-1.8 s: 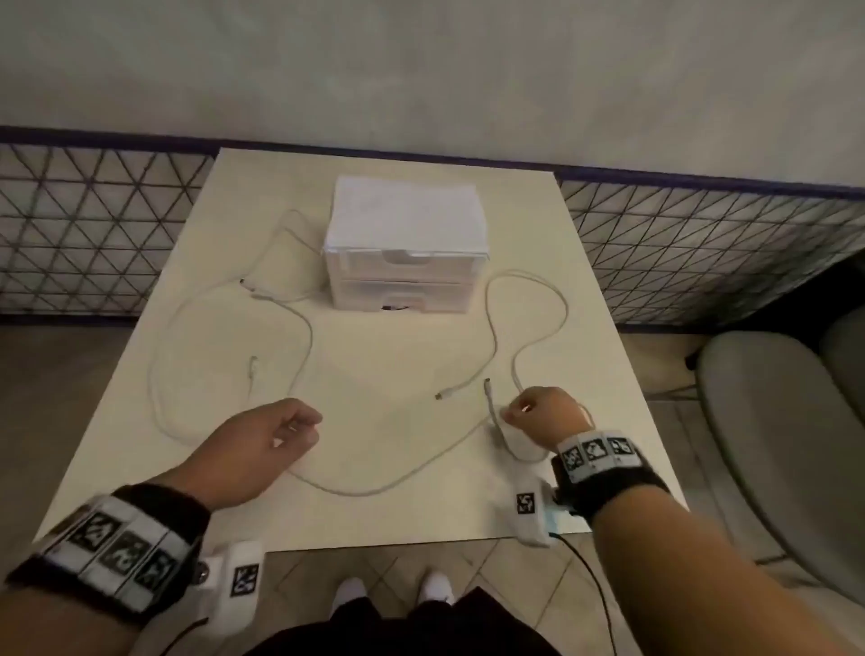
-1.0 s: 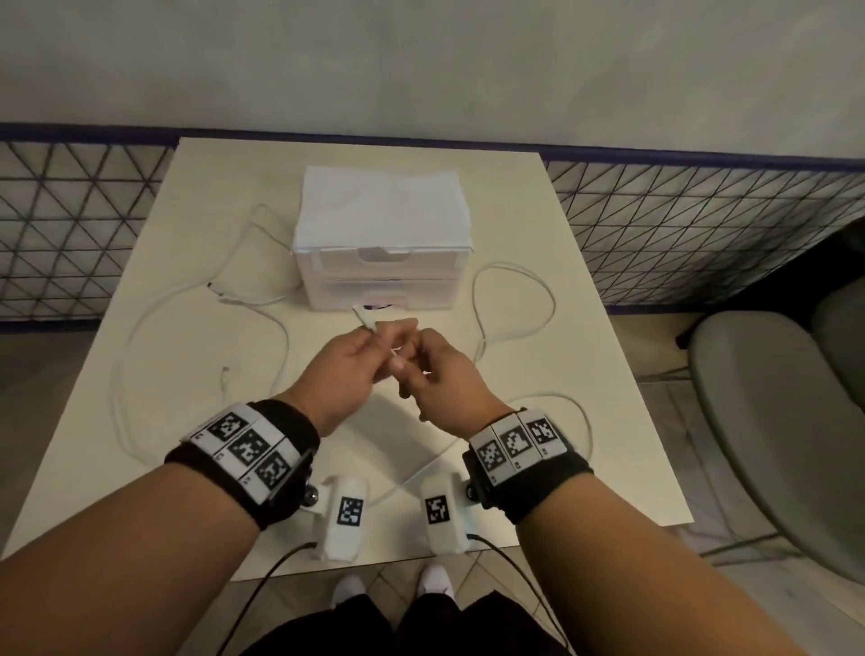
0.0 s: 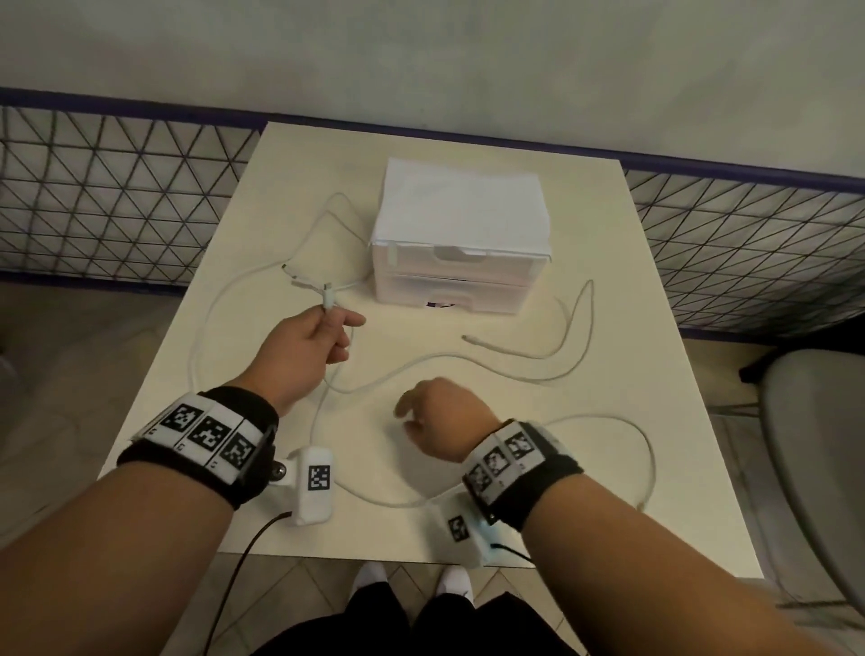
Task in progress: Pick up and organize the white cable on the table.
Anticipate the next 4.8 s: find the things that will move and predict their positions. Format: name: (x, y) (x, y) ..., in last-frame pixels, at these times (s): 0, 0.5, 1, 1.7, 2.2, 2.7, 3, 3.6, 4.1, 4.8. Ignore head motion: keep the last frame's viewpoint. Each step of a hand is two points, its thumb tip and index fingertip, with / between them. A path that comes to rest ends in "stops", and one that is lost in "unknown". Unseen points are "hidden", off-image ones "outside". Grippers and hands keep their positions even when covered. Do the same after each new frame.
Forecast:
white cable: (520, 379) (495, 372) (507, 377) (491, 335) (470, 313) (423, 385) (419, 381) (388, 397) (323, 425) (341, 387)
white cable: (399, 506) (399, 506) (506, 449) (482, 428) (471, 385) (479, 412) (440, 389) (470, 454) (387, 445) (421, 420)
white cable: (243, 276) (243, 276) (243, 276) (243, 276) (243, 276) (243, 276) (243, 276) (243, 276) (243, 276) (208, 284)
left hand: (335, 309)/(361, 319) (286, 301)/(306, 297) (307, 295)/(332, 295) (365, 291)/(391, 307) (352, 268)/(381, 272) (406, 308)/(422, 327) (415, 326)/(423, 349) (376, 327)/(400, 344) (281, 353)/(299, 374) (298, 304)/(327, 307)
right hand: (410, 423)/(397, 414) (348, 412)/(357, 403) (347, 422)/(354, 407) (438, 369)/(434, 382) (513, 398)/(496, 393) (416, 291)/(406, 301) (424, 298)/(428, 297) (377, 313)/(367, 305) (334, 308)/(331, 281) (326, 281)/(331, 307)

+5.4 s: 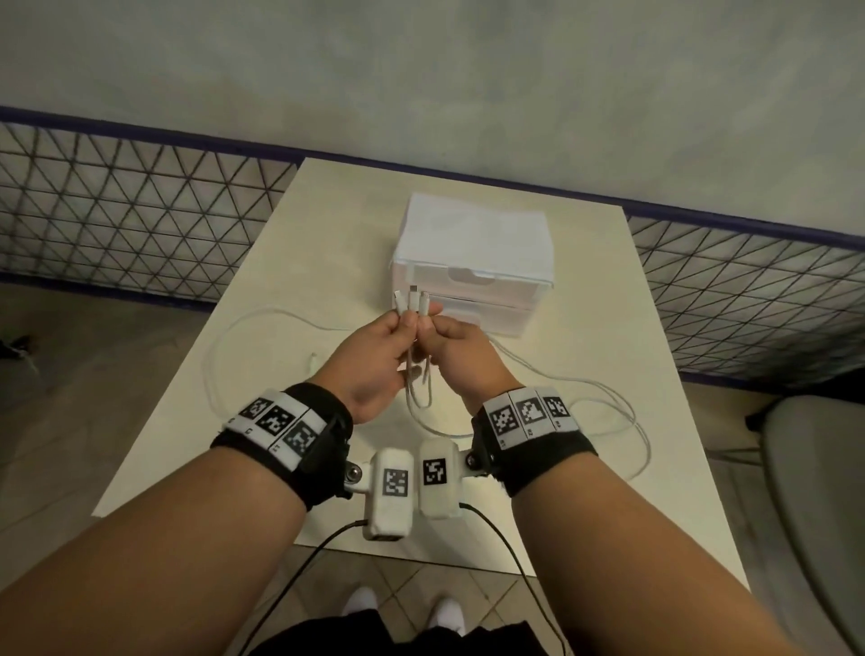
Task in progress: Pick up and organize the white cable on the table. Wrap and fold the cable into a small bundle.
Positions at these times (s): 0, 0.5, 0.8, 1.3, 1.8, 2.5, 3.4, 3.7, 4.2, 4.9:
white cable: (420, 392) (452, 390) (463, 392) (434, 358) (458, 370) (456, 314) (517, 274) (492, 341) (426, 363) (499, 358)
left hand: (413, 314)/(441, 307) (432, 308)/(441, 263) (442, 292)/(455, 275) (375, 255)/(395, 274) (451, 325)/(449, 337) (331, 250)/(344, 261) (384, 253)/(387, 270) (392, 280)/(399, 300) (426, 278)/(437, 308) (385, 249)/(401, 268)
right hand: (416, 317)/(401, 337) (435, 318)/(427, 349) (438, 303)/(429, 333) (444, 360)/(448, 386) (462, 346)/(468, 360) (536, 384)/(545, 388) (639, 317)/(641, 299) (572, 402)/(562, 385) (446, 342)/(440, 268) (397, 337)/(387, 366)

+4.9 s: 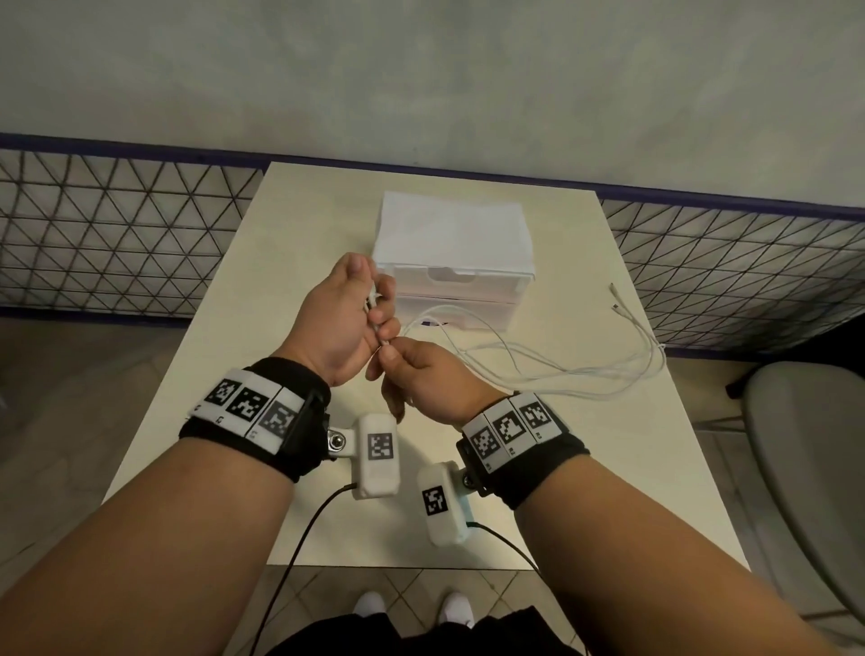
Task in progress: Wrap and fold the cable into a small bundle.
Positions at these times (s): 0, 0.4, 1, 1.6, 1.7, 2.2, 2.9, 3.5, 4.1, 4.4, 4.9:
white cable: (487, 358) (500, 362) (478, 349) (395, 371) (388, 381) (396, 393) (402, 386) (396, 291) (417, 332) (414, 340) (391, 327)
left hand: (360, 256)/(379, 275) (387, 255)/(415, 285) (287, 239)/(323, 261) (348, 264)/(374, 292) (374, 280)/(392, 310) (390, 302)/(415, 330) (405, 312)/(418, 347) (366, 285)/(392, 312) (407, 307)/(434, 332) (410, 308)/(440, 339) (385, 299)/(413, 311)
right hand: (381, 346)/(373, 376) (392, 334)/(391, 369) (389, 363)/(398, 375) (438, 366)/(423, 356) (438, 363)/(419, 352) (418, 357)/(419, 340) (413, 331)/(423, 324) (437, 319)/(432, 328) (423, 300)/(421, 309) (421, 302)/(421, 309) (398, 301)/(395, 302)

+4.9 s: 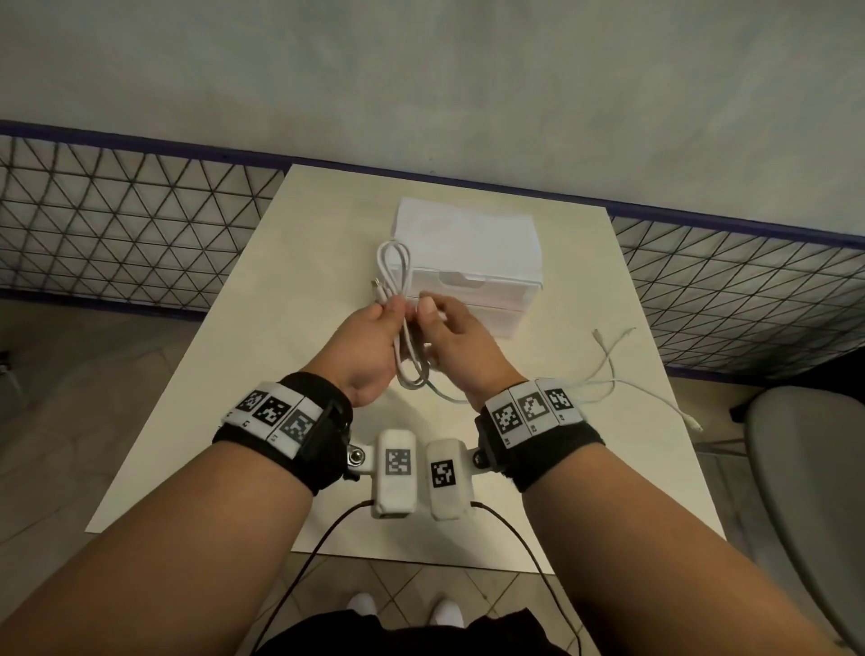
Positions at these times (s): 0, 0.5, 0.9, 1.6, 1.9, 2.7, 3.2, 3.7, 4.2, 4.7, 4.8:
white cable: (403, 325) (376, 322) (352, 316) (355, 304) (383, 312) (420, 363) (416, 354) (418, 363) (401, 325) (417, 337) (418, 337)
left hand: (399, 297)/(424, 311) (366, 294)/(392, 297) (336, 292)/(339, 284) (345, 286)/(362, 290) (377, 289)/(397, 297) (434, 327)/(438, 343) (408, 314)/(432, 348) (427, 319)/(442, 359) (389, 294)/(406, 319) (416, 312)/(439, 331) (418, 313)/(447, 330)
right hand: (412, 299)/(408, 301) (414, 344)/(421, 355) (422, 359)/(413, 347) (417, 371)/(398, 372) (424, 371)/(397, 367) (430, 347)/(429, 340) (444, 324)/(437, 317) (434, 314)/(432, 311) (444, 327)/(448, 322) (425, 317)/(439, 315) (423, 317)/(441, 316)

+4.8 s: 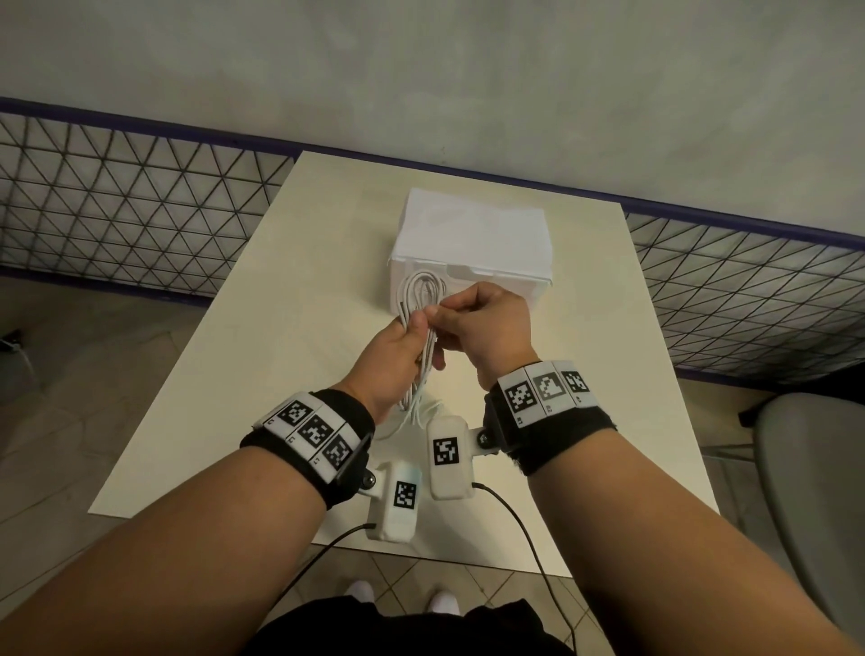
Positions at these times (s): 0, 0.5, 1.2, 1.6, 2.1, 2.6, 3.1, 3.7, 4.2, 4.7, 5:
white cable: (422, 331) (428, 345) (420, 327) (393, 307) (378, 308) (360, 309) (351, 308) (407, 331) (421, 342) (428, 368) (435, 369)
left hand: (423, 306)/(452, 325) (444, 333)/(443, 363) (428, 293)/(437, 321) (384, 271)/(404, 289) (366, 279)/(384, 297) (335, 273)/(352, 285) (332, 281)/(348, 288) (400, 304)/(430, 330) (409, 313)/(441, 310) (415, 316)/(452, 356) (444, 329)/(466, 361)
right hand: (428, 311)/(446, 310) (411, 300)/(410, 293) (432, 291)/(433, 241) (391, 388)/(404, 327) (439, 350)/(438, 341) (445, 372)/(425, 368) (430, 381)/(420, 391) (418, 351)/(418, 351) (423, 350)/(425, 326) (423, 333)/(427, 325) (434, 342)/(455, 294)

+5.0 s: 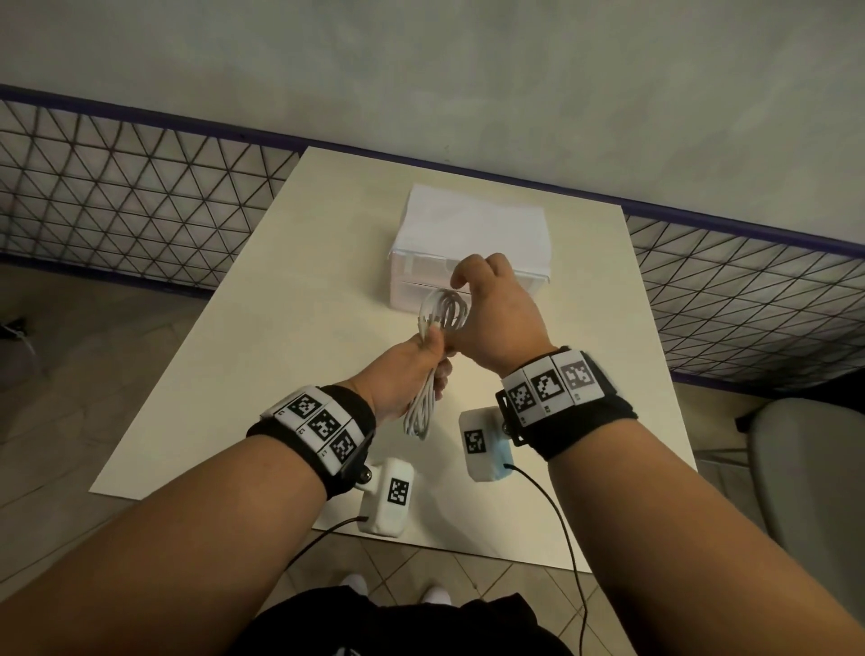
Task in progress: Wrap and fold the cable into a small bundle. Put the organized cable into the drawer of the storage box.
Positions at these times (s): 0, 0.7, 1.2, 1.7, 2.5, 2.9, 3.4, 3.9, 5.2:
white cable: (431, 358) (426, 380) (435, 380) (404, 322) (409, 333) (436, 326) (522, 323) (525, 320) (453, 329)
translucent plastic drawer: (461, 302) (461, 302) (461, 302) (461, 302) (461, 302) (461, 302) (459, 297) (455, 318) (454, 341)
left hand: (440, 319)/(462, 352) (459, 362)/(449, 378) (462, 379)/(468, 392) (419, 307)/(447, 321) (409, 303)/(401, 294) (441, 305)/(433, 297) (465, 320)/(461, 309) (468, 355)/(464, 326) (458, 375)/(462, 358)
right hand: (430, 332)/(452, 286) (434, 361)/(408, 314) (428, 349)/(394, 304) (411, 386)/(420, 313) (422, 373)/(426, 351) (446, 360)/(450, 340) (533, 344)/(541, 347) (543, 342)/(549, 344) (478, 334)/(473, 341)

